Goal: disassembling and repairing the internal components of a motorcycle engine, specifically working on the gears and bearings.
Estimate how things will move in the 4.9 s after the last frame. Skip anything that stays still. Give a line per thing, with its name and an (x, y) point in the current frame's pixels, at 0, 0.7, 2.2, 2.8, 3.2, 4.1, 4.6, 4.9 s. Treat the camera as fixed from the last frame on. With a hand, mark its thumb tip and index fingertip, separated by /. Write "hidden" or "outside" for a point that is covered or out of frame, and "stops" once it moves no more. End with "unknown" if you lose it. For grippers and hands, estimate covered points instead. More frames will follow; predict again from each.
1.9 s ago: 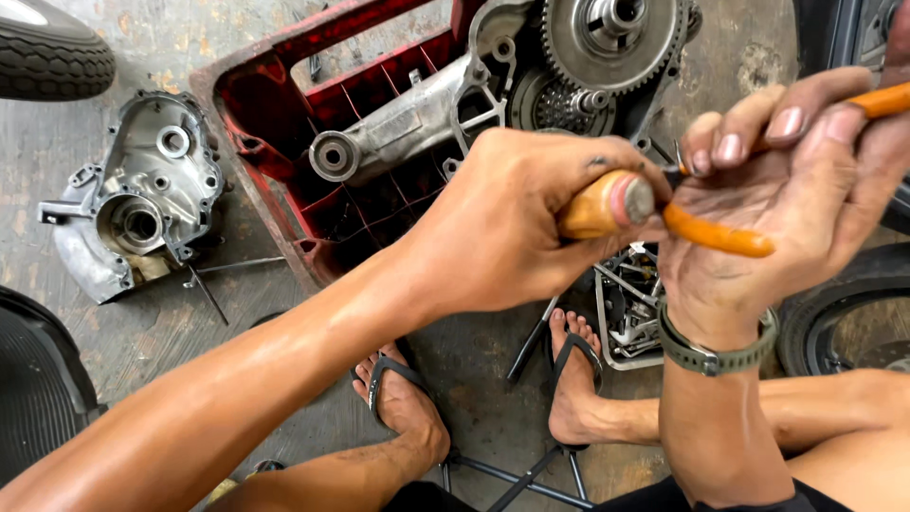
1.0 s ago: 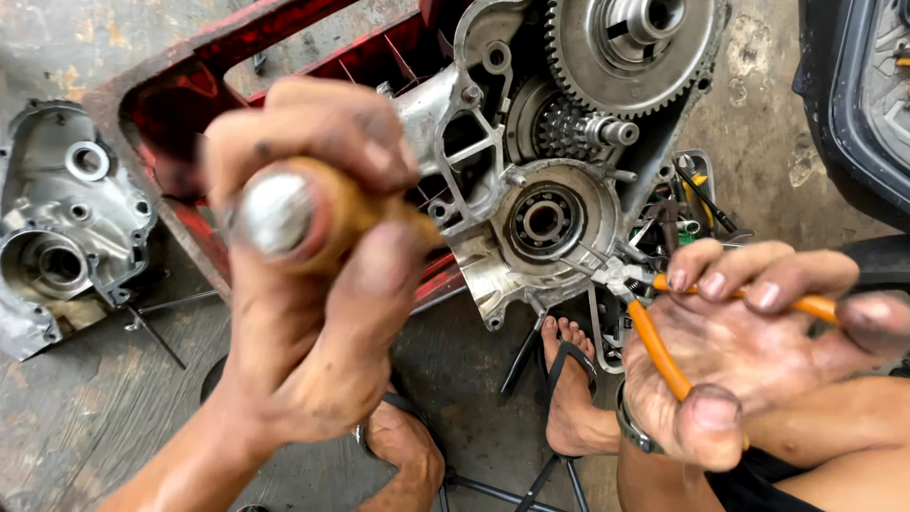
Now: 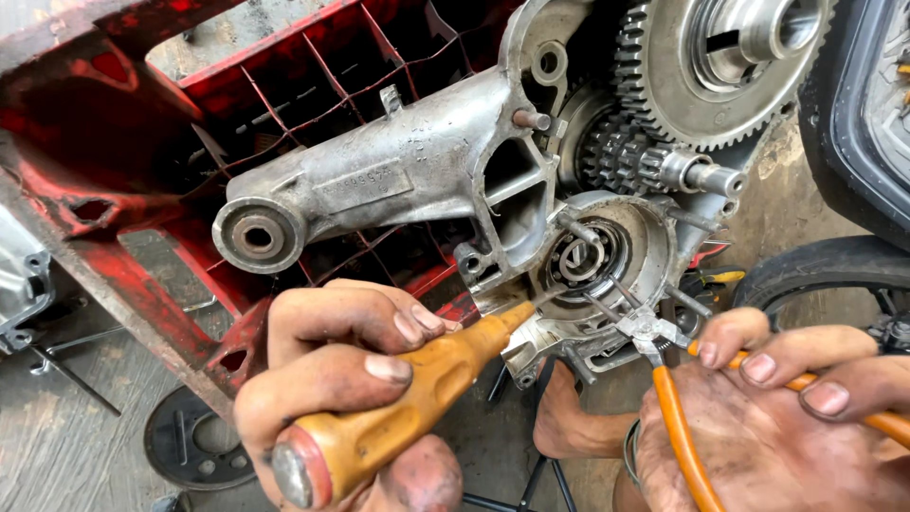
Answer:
orange-handled screwdriver: (434, 377) (443, 324) (489, 369) (491, 377) (488, 369) (485, 384) stops
orange-handled circlip pliers: (678, 370) (679, 389) (671, 393) (693, 372) (684, 363) (673, 396) (667, 354) (669, 366)
left hand: (447, 473)/(372, 378) (381, 360)/(354, 362) (459, 372)/(423, 416) (436, 424)/(432, 444) (423, 362)/(417, 395) (419, 379)/(426, 401) (428, 385)/(420, 400) (424, 384)/(421, 414)
right hand: (663, 441)/(830, 424) (879, 479)/(814, 449) (902, 406)/(846, 393) (874, 455)/(839, 442) (871, 439)/(849, 417) (860, 452)/(835, 468) (787, 350)/(831, 373) unknown

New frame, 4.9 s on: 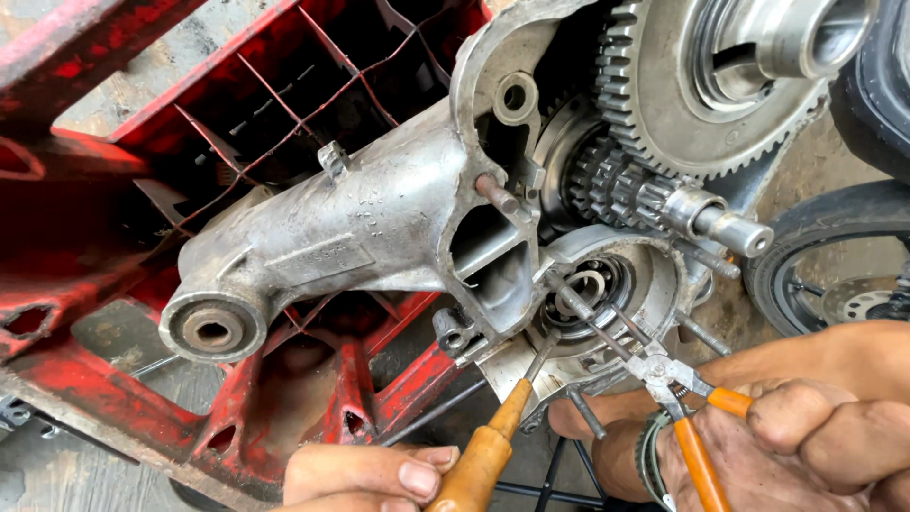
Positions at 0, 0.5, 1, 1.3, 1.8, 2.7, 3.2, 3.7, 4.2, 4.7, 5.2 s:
orange-handled screwdriver: (488, 451) (504, 452) (543, 453) (568, 446) (588, 438) (605, 452) (543, 425) (563, 410) (593, 444) (578, 438) (576, 445)
orange-handled circlip pliers: (691, 405) (695, 411) (677, 403) (673, 405) (665, 403) (714, 426) (681, 418) (702, 424) (704, 403) (691, 395) (697, 400)
left hand: (424, 465)/(425, 492) (455, 480)/(434, 502) (515, 492)/(499, 493) (537, 460)/(543, 489) (581, 467)/(579, 480) (612, 509)/(612, 492) (579, 447)/(573, 481) (572, 441)/(588, 442) outside outside outside

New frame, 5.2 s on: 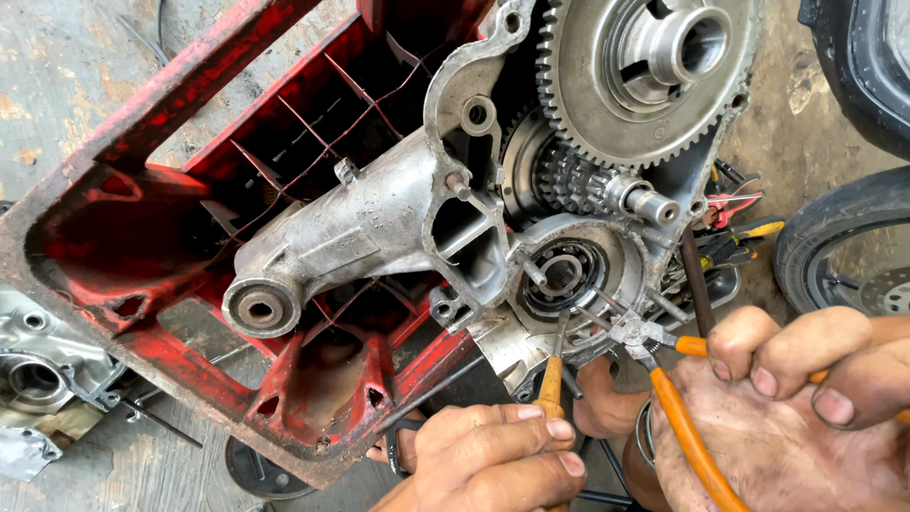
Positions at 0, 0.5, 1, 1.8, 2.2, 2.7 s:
orange-handled screwdriver: (549, 395) (553, 400) (562, 441) outside (639, 172) hidden
orange-handled circlip pliers: (667, 363) (658, 365) (650, 397) outside outside outside
left hand: (569, 482)/(572, 464) (533, 511)/(569, 461) outside/(579, 461) outside (660, 167)/(638, 168) (621, 165)/(605, 139)
right hand: (887, 432)/(831, 421) (689, 495)/(874, 461) outside outside outside outside

